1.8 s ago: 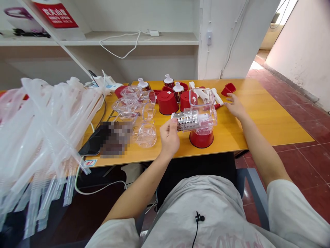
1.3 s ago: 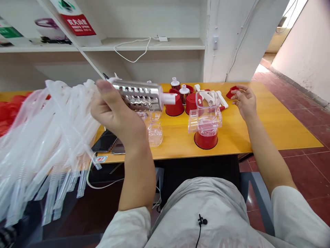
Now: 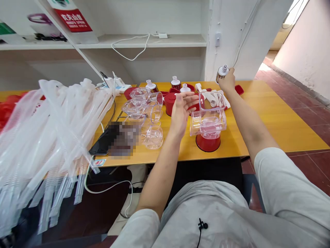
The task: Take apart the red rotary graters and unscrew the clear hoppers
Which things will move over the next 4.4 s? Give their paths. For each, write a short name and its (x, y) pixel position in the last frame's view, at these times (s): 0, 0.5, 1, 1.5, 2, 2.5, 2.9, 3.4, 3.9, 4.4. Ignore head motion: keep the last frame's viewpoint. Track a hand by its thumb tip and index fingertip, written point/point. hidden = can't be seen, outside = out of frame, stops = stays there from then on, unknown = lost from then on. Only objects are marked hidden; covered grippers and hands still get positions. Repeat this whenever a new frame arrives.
steel grater drum with white ends: (222, 74) (224, 81) (219, 84) stops
clear plastic hopper: (210, 116) (210, 116) (210, 116) (210, 116) (209, 119) (212, 120) (212, 118) (214, 119) (200, 112) (191, 122)
red grater base: (208, 142) (208, 142) (208, 142) (208, 142) (209, 142) (213, 143) (210, 143) (210, 144) (210, 143) (215, 140)
left hand: (175, 91)/(192, 95) (208, 141)/(197, 106) (207, 138)/(196, 108) (207, 138)/(190, 109) (208, 141)/(194, 117) (208, 142)/(190, 111) (206, 133)/(201, 107) (207, 131)/(200, 110) (199, 127)/(186, 111) (174, 124)/(191, 124)
right hand: (218, 76)/(225, 70) (214, 81)/(219, 78) (213, 82)/(217, 78) (231, 85)/(216, 88) (202, 145)/(208, 118) (205, 147)/(210, 121) (223, 124)/(213, 119) (218, 133)/(212, 127) (218, 134)/(211, 125) (211, 151)/(216, 124)

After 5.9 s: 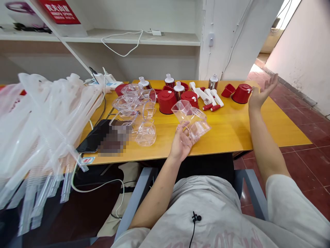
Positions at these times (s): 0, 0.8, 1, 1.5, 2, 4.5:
clear plastic hopper: (191, 121) (211, 122) (202, 125) (205, 120) (205, 121) (202, 120)
red and black screwdriver: hidden hidden hidden hidden (99, 110) (245, 116)
left hand: (180, 121)/(188, 123) (189, 118)/(202, 126) (127, 185)/(139, 191) unknown

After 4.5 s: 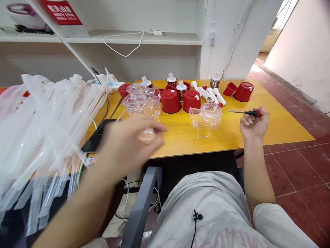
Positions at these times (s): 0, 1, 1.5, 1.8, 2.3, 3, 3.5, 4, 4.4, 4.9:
red and black screwdriver: (250, 113) (258, 105) (260, 101) (238, 86) (216, 79) (207, 82) (209, 82) (210, 82) (209, 83) (211, 81)
right hand: (263, 101)/(256, 111) (272, 87)/(262, 101) (276, 83)/(264, 96) (236, 67)/(239, 80) (198, 76)/(214, 80) (191, 70)/(205, 78) (201, 76)/(202, 70) (204, 74)/(199, 66) (202, 78)/(205, 66) (213, 79)/(212, 54)

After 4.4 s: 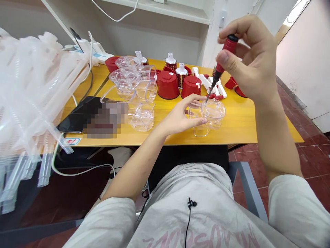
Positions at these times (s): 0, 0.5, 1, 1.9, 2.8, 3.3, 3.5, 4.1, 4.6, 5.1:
right hand: (215, 57)/(221, 42) (227, 60)/(230, 29) (227, 64)/(233, 31) (218, 59)/(230, 20) (225, 57)/(230, 18) (221, 61)/(229, 21) (217, 60)/(227, 22) (224, 55)/(230, 18) (221, 57)/(228, 23) (224, 56)/(232, 24)

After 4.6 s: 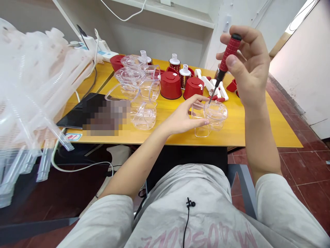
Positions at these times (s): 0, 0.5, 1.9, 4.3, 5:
clear plastic hopper: (209, 116) (210, 116) (209, 116) hidden (199, 117)
red and black screwdriver: (225, 64) (228, 64) (234, 57) (220, 94) (250, 72)
right hand: (226, 62)/(234, 31) (229, 61)/(238, 31) (233, 60)/(253, 15) (218, 90)/(222, 87) (256, 69)/(272, 45)

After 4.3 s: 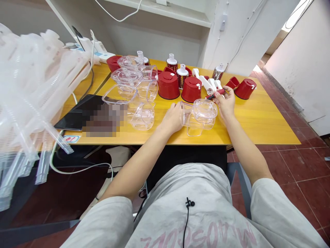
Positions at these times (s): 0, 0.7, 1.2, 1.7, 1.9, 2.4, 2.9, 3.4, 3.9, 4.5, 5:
red and black screwdriver: (218, 93) (246, 70) (237, 68) (234, 65) (228, 69) (226, 70) (227, 71) (226, 69) stops
right hand: (216, 89)/(220, 86) (252, 67)/(267, 43) (240, 66)/(254, 37) (236, 72)/(251, 33) (228, 71)/(239, 38) (218, 71)/(229, 42) (217, 66)/(229, 45) (227, 68)/(229, 36) (231, 73)/(236, 36) (236, 66)/(233, 39) (233, 71)/(234, 41)

